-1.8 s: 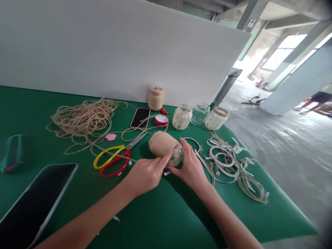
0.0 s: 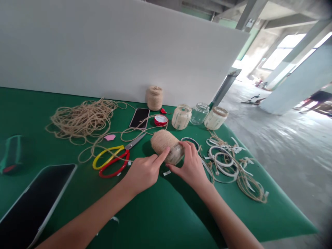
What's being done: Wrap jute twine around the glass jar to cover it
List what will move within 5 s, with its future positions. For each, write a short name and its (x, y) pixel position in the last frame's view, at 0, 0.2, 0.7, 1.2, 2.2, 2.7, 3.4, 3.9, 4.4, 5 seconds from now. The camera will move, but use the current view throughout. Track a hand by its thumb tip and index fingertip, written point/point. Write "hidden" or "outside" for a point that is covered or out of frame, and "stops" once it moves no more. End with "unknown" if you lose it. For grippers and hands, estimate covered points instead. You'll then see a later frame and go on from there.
right hand: (170, 163)/(179, 143) (170, 162)/(179, 143) (168, 162)/(181, 142) (169, 161)/(180, 142) (171, 161)/(175, 144) (171, 161)/(177, 143) (171, 161)/(172, 146) (170, 163)/(178, 143) (168, 163)/(182, 140) (170, 160)/(182, 141)

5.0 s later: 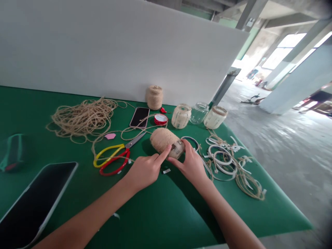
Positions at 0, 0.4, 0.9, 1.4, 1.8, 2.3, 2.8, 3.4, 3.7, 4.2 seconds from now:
right hand: (170, 159)/(181, 139) (170, 160)/(179, 141) (167, 161)/(181, 138) (169, 159)/(179, 140) (167, 162)/(181, 138) (169, 159)/(178, 141) (170, 162)/(174, 143) (169, 164)/(177, 142) (169, 159)/(181, 140) (170, 161)/(180, 141)

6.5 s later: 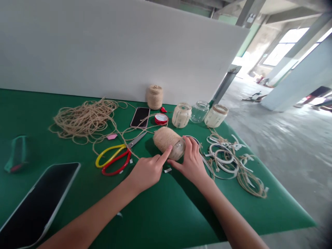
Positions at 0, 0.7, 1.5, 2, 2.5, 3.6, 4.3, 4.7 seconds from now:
right hand: (170, 159)/(183, 137) (173, 154)/(185, 137) (172, 156)/(182, 138) (174, 156)/(178, 141) (174, 155)/(175, 143) (170, 160)/(181, 140) stops

